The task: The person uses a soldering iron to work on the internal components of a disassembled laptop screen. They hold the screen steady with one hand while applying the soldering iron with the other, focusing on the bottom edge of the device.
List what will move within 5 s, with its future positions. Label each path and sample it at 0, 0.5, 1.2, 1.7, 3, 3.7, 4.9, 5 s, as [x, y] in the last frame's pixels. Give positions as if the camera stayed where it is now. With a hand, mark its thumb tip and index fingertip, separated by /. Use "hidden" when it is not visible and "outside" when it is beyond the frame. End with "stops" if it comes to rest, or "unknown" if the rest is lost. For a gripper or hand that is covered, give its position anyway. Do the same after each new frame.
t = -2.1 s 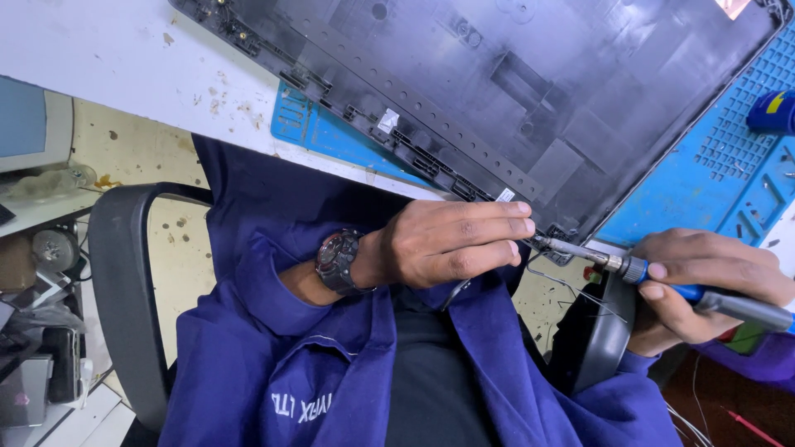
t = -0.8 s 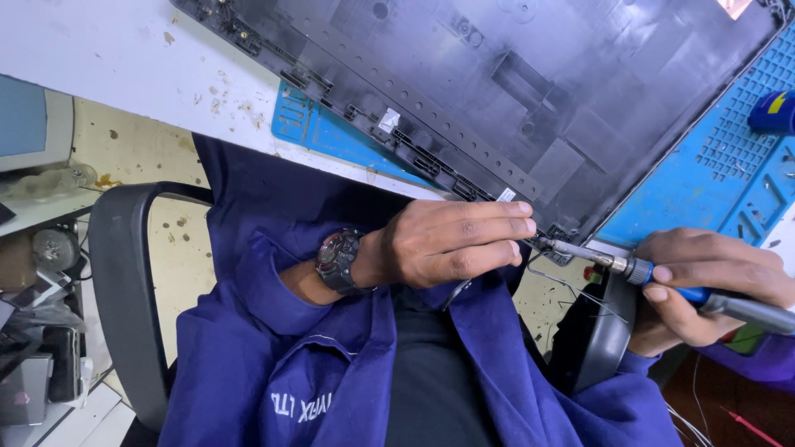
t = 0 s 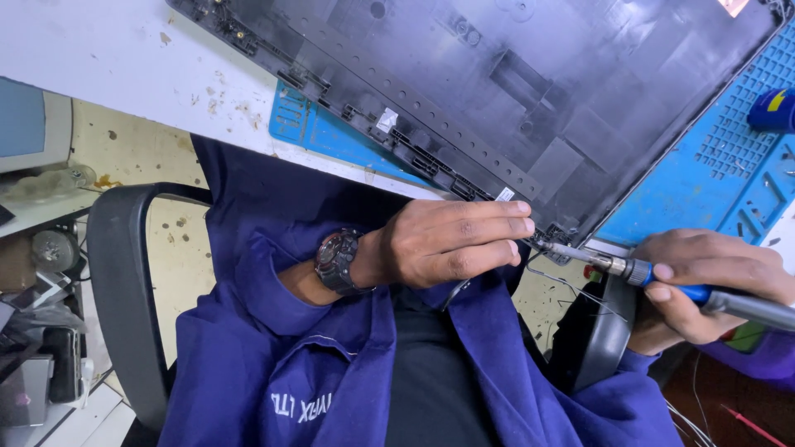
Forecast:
blue and grey soldering iron: [693, 292] [713, 289] [699, 283] [701, 281] [694, 284] stops
right hand: [655, 283]/[656, 271] [673, 290]/[685, 264] [653, 278]/[652, 259] [655, 275]/[653, 257] [649, 276]/[653, 259] [647, 282]/[647, 259] [643, 281]/[653, 260] [645, 277]/[658, 260]

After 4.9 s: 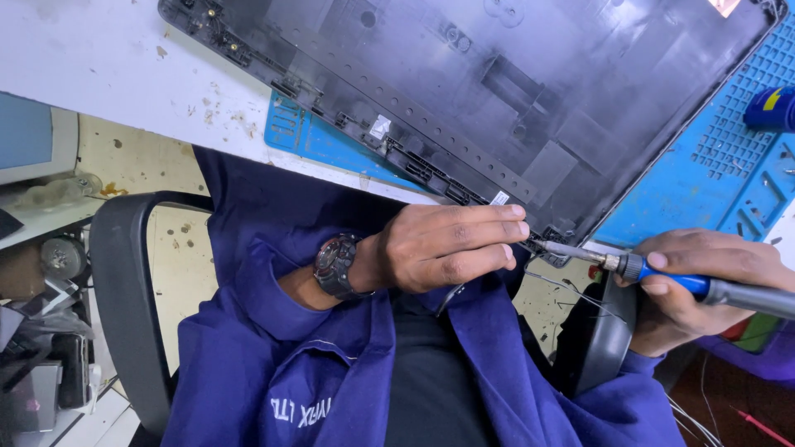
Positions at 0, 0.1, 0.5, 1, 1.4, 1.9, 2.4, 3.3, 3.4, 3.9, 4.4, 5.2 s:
blue and grey soldering iron: [689, 284] [692, 283] [694, 282] [700, 281] [693, 287] [696, 284] [692, 282] [696, 277] [693, 278] [698, 281] [699, 281] [708, 276]
right hand: [641, 282]/[651, 261] [643, 278]/[656, 260] [646, 282]/[649, 258] [652, 280]/[652, 254] [648, 282]/[653, 261] [649, 278]/[657, 259] [646, 282]/[652, 260] [650, 280]/[653, 250] [648, 281]/[651, 251] [654, 278]/[656, 250] [654, 275]/[653, 258] [661, 274]/[675, 251]

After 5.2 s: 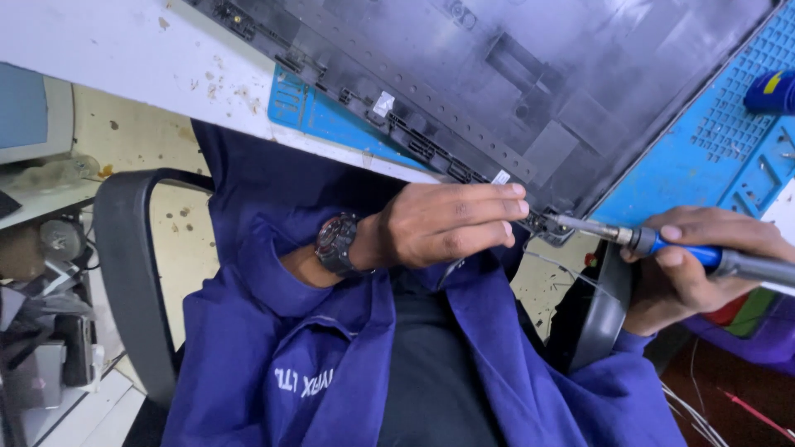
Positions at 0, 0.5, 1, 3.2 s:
blue and grey soldering iron: [703, 256] [697, 234] [762, 236] [521, 183]
small black plastic strip: hidden [446, 292] hidden [406, 167]
left hand: [503, 243]/[510, 230] [502, 273]/[512, 274] [527, 431]/[557, 377] [505, 186]/[549, 193]
right hand: [658, 255]/[671, 232] [656, 231]/[670, 214] [722, 261]/[748, 208] [727, 269]/[709, 259]

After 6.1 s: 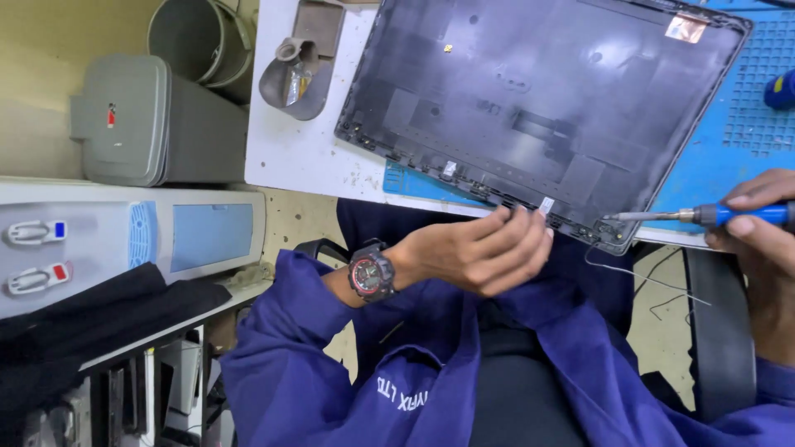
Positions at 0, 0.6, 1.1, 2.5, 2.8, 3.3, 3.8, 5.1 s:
blue and grey soldering iron: [770, 215] [738, 236] [730, 236] [745, 237] [734, 238] [734, 240] [741, 241] [748, 242]
small black plastic strip: [511, 212] [498, 179] stops
left hand: [531, 254]/[548, 233] [527, 221]/[543, 205] [524, 216]/[540, 203] stops
right hand: [717, 233]/[733, 213] [693, 233]/[708, 228] [688, 238]/[698, 226] [701, 239]/[712, 228] [688, 238]/[699, 226] [691, 244]/[700, 228] [695, 241]/[707, 230] [704, 244]/[712, 234]

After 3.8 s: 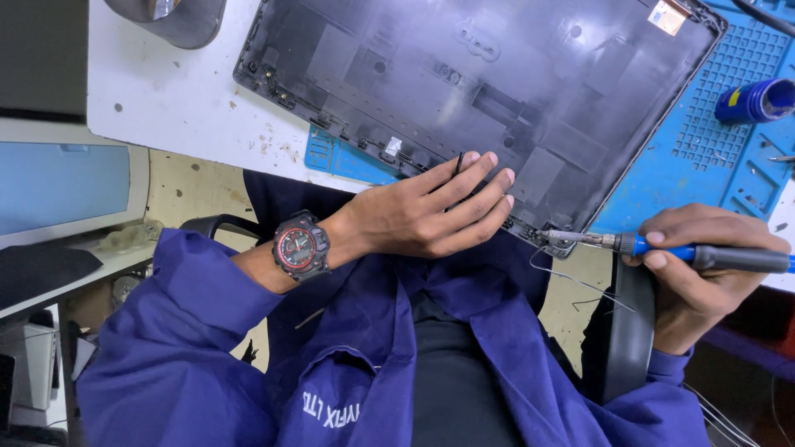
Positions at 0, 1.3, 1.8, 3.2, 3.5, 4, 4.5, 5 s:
blue and grey soldering iron: [682, 253] [686, 255] [683, 255] [697, 246] [689, 247] [684, 248] [687, 249] [691, 244]
right hand: [640, 248]/[651, 238] [646, 252]/[655, 242] [645, 252]/[653, 242] [652, 247]/[670, 231] [643, 252]/[657, 234] [640, 246]/[658, 236] [645, 253]/[658, 233] [647, 244]/[666, 229]

